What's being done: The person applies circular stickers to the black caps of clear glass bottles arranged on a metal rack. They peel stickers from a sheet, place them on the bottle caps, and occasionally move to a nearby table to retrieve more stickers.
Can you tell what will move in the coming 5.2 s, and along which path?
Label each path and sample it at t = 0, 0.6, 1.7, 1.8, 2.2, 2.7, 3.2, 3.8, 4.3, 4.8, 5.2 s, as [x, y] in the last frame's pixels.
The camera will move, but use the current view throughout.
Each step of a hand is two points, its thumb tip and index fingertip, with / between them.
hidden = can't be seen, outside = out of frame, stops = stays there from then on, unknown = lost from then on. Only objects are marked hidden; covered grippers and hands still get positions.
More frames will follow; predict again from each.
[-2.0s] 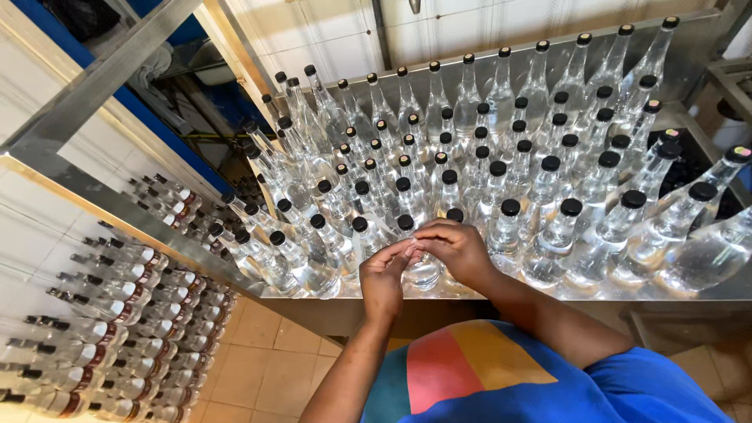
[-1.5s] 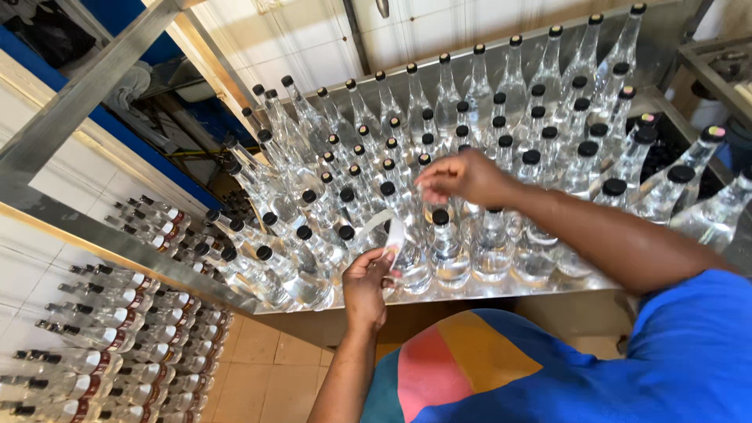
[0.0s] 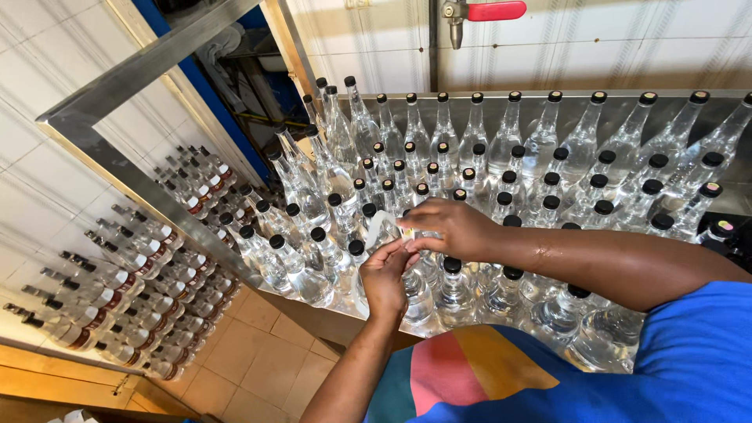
white sticker backing strip: [383, 226] [410, 235] [425, 241] [423, 240] [419, 244] [413, 247] [413, 271] [422, 289] [413, 297] [423, 243] [423, 229]
left hand: [408, 253]/[407, 245] [414, 251]/[412, 242] [424, 250]/[424, 243] [424, 252]/[424, 246] [424, 255]/[428, 250] [413, 253]/[411, 247] [409, 281]/[407, 282] [418, 321]/[420, 313] [417, 308]/[418, 306] [420, 268]/[424, 244] [425, 247]/[430, 232]
right hand: [411, 254]/[400, 230] [418, 246]/[402, 228] [428, 236]/[418, 234] [425, 249]/[413, 238] [428, 242]/[416, 241] [419, 253]/[399, 242] [435, 278]/[432, 277] [434, 284]/[456, 265] [422, 304]/[418, 300] [486, 193]/[481, 187] [496, 159]/[466, 135]

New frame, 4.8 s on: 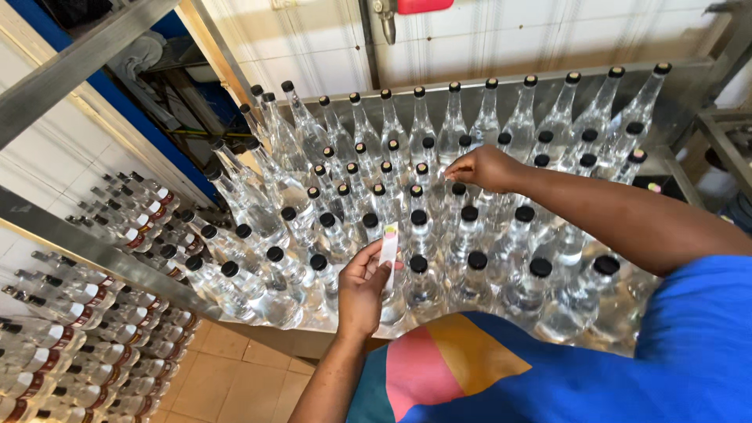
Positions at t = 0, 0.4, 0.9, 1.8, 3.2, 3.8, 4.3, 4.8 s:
white sticker backing strip: [389, 247] [387, 232] [389, 236] [396, 244] [182, 408] outside outside hidden
left hand: [389, 272]/[389, 248] [391, 250]/[393, 234] [397, 253]/[393, 235] [389, 260]/[392, 246] outside outside outside outside
right hand: [443, 187]/[437, 182] [448, 151]/[416, 130] [445, 152]/[414, 143] [398, 243]/[388, 241] [366, 283]/[332, 254] outside outside outside

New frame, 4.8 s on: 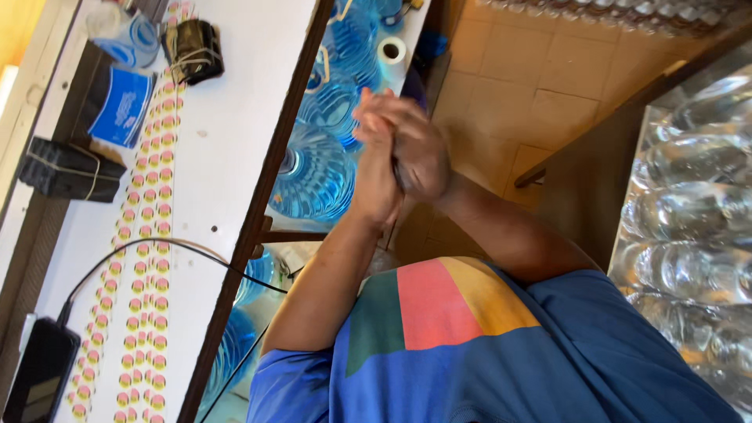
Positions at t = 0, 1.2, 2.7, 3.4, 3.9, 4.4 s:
long strip of round pink and yellow stickers: [162, 282] [162, 282] [271, 237] [457, 273] outside outside
left hand: [370, 134]/[370, 101] [347, 155]/[358, 156] [256, 204]/[301, 202] [470, 195]/[480, 164] outside outside
right hand: [388, 168]/[365, 116] [388, 150]/[406, 164] [316, 283]/[299, 264] [562, 346]/[513, 331] outside outside

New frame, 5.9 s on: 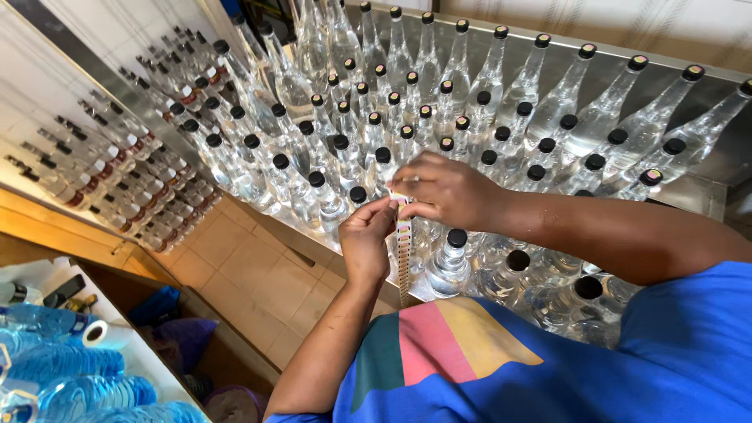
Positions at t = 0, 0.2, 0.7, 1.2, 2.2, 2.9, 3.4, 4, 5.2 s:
long strip of round pink and yellow stickers: [403, 235] [411, 225] [403, 198] [406, 215] [405, 249] [454, 252] [442, 261] [462, 264] [472, 258]
left hand: [393, 210]/[392, 200] [411, 219]/[404, 201] [404, 215]/[402, 201] [411, 219]/[407, 208] [405, 238]/[401, 235] [458, 278]/[454, 274] [450, 265]/[443, 262] [467, 261]/[458, 261] [480, 270]/[473, 258]
right hand: [400, 217]/[392, 195] [410, 206]/[402, 199] [446, 94]/[440, 96] [488, 119]/[466, 89] [423, 196]/[426, 170] [478, 224]/[469, 222] [516, 175]/[485, 161] [511, 180]/[491, 155] [514, 158]/[499, 143]

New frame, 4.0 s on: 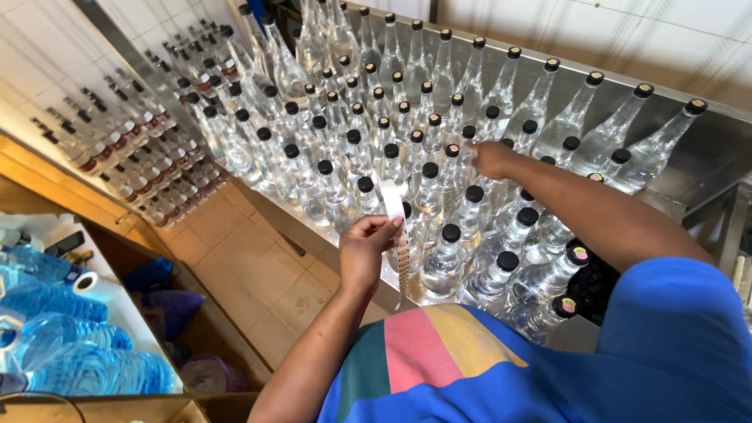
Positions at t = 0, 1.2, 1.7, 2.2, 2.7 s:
long strip of round pink and yellow stickers: [399, 229] [408, 224] [405, 229] [399, 231] [420, 244]
left hand: [403, 226]/[397, 227] [414, 235]/[409, 224] [412, 234]/[405, 224] [408, 227]/[401, 225] [417, 229]/[417, 217]
right hand: [461, 167]/[446, 144] [466, 149]/[456, 135] [475, 149]/[453, 135] [432, 172]/[432, 159] [424, 211]/[418, 208]

